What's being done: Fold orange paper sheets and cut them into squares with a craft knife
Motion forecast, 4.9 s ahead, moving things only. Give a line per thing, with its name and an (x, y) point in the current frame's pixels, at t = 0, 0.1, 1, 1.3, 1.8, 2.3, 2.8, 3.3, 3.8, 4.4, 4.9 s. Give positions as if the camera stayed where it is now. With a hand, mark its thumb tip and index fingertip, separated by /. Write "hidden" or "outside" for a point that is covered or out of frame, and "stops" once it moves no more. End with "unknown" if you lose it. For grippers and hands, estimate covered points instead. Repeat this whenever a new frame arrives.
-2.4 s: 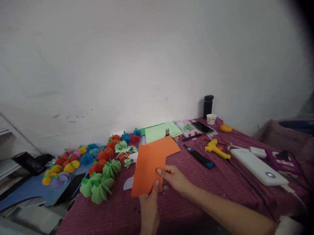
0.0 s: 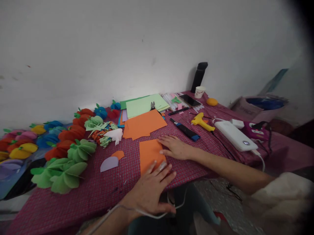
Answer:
orange paper piece: (153, 156) (152, 156) (148, 155) (151, 154) (151, 157) (151, 156) (153, 160) (151, 152) (148, 152) (150, 151) (150, 149)
black and blue craft knife: (186, 131) (186, 131) (186, 131) (186, 131) (186, 131) (186, 131) (186, 131) (184, 131) (191, 179) (183, 176) (182, 174)
left hand: (177, 217)/(178, 174) (174, 213)/(176, 172) (168, 191)/(166, 163) (147, 153)/(150, 146) (154, 151)/(158, 139) (150, 145)/(153, 134) (155, 152)/(157, 138) (161, 169)/(161, 153) (158, 164)/(161, 160) (158, 162)/(161, 155) (161, 163)/(164, 149)
right hand: (160, 151)/(156, 139) (160, 137)/(158, 132) (151, 139)/(152, 140) (153, 136)/(151, 130) (168, 173)/(160, 156) (167, 163)/(160, 150) (172, 168)/(165, 156) (187, 137)/(185, 129) (199, 188)/(184, 169) (190, 184)/(177, 167) (189, 182)/(176, 167)

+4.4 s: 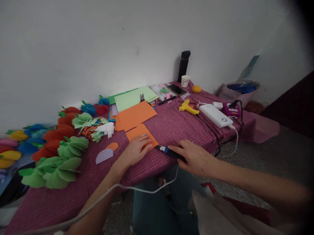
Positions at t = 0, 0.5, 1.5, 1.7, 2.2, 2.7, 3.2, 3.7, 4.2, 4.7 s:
orange paper piece: (141, 136) (141, 135) (141, 136) (141, 136) (142, 136) (143, 136) (146, 142) stops
black and blue craft knife: (173, 153) (172, 152) (170, 148) (169, 146) (168, 144) (167, 141) (167, 139) (166, 138) (168, 139) (164, 137)
left hand: (151, 146)/(153, 141) (154, 147)/(156, 135) (154, 147)/(154, 133) unknown
right hand: (179, 159)/(168, 147) (178, 158)/(167, 147) (176, 153)/(166, 143) (175, 151)/(164, 142) (174, 149)/(164, 140) (171, 144)/(162, 137) (172, 143)/(163, 135) (169, 142)/(161, 134) (171, 143)/(163, 135) (167, 141)/(159, 133)

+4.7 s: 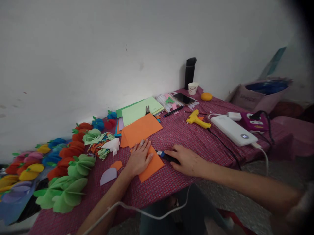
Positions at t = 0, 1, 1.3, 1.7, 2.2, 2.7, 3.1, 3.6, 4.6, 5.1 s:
orange paper piece: hidden hidden hidden hidden hidden hidden hidden hidden (152, 160) (143, 147)
black and blue craft knife: (169, 157) (172, 160) (174, 158) (170, 155) (170, 152) (169, 150) (176, 144) (171, 120) (174, 123) (174, 123)
right hand: (173, 163)/(164, 153) (175, 165)/(167, 154) (178, 163)/(170, 153) (174, 159)/(166, 150) (172, 157)/(166, 148) (171, 154)/(165, 146) (178, 148)/(173, 139) (172, 124)/(172, 119) (150, 151)/(149, 146) (144, 136)/(143, 128)

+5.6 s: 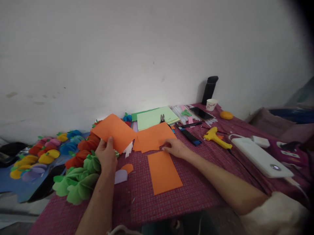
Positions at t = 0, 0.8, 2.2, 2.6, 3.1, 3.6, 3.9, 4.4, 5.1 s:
orange paper piece: (164, 172) (165, 173) (163, 173) (163, 171) (160, 172) (159, 173) (160, 173) (159, 173) (135, 154)
right hand: (163, 149)/(163, 147) (162, 157)/(160, 154) (163, 160)/(161, 160) (166, 151)/(165, 147) (166, 158)/(163, 156) (163, 158)/(161, 155) (163, 158)/(162, 158) (167, 157)/(163, 153) (153, 141)/(148, 138)

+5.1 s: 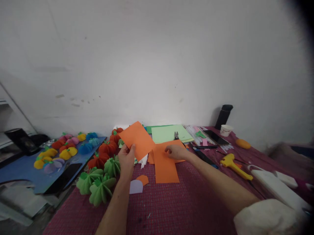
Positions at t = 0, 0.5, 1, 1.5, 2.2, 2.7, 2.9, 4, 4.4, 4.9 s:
orange paper piece: (165, 164) (170, 165) (173, 170) stops
orange paper piece: (137, 140) (143, 144) (152, 154) (177, 162) (165, 168) (164, 163) (164, 162) hidden hidden (164, 157)
large orange paper sheet: (173, 145) (173, 145) (173, 145) (173, 145) (173, 145) (172, 150) (173, 149) (198, 173) (190, 157) (193, 168)
left hand: (135, 145)/(133, 141) (139, 147)/(139, 145) (150, 153)/(149, 148) (166, 159)/(168, 165) (159, 163)/(161, 158) (174, 180)/(173, 168) (174, 180)/(173, 168) (176, 168)/(174, 164) (173, 166)/(173, 168) (172, 170)/(173, 170)
right hand: (171, 156)/(165, 153) (167, 156)/(165, 155) (171, 147)/(167, 154) (183, 160)/(179, 163) (168, 164)/(170, 167) (186, 149)/(188, 152) (182, 150)/(185, 153) (196, 147)/(189, 150) (189, 165)/(183, 166) (190, 169)/(183, 168)

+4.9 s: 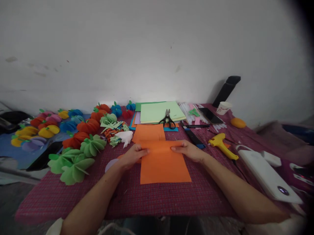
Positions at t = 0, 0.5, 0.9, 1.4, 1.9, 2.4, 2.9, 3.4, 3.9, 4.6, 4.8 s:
large orange paper sheet: (164, 162) (166, 166) (164, 169) (162, 170) (156, 187) (152, 191) (153, 189) (153, 190) (152, 190) (159, 181) (160, 178)
left hand: (151, 152)/(155, 151) (151, 155)/(154, 153) (149, 156)/(152, 157) (149, 156)/(150, 158) (157, 160)/(157, 169) (159, 167)/(158, 175) (160, 165)/(158, 173) (159, 164)/(156, 172) (161, 167)/(155, 173) (152, 159)/(150, 166) (149, 156)/(145, 164)
right hand: (172, 151)/(166, 149) (174, 152)/(170, 152) (174, 154)/(171, 155) (174, 154)/(170, 157) (169, 165)/(165, 169) (172, 170)/(163, 168) (160, 165)/(162, 167) (161, 164)/(164, 167) (162, 166)/(162, 168) (165, 159)/(167, 161) (166, 157)/(168, 159)

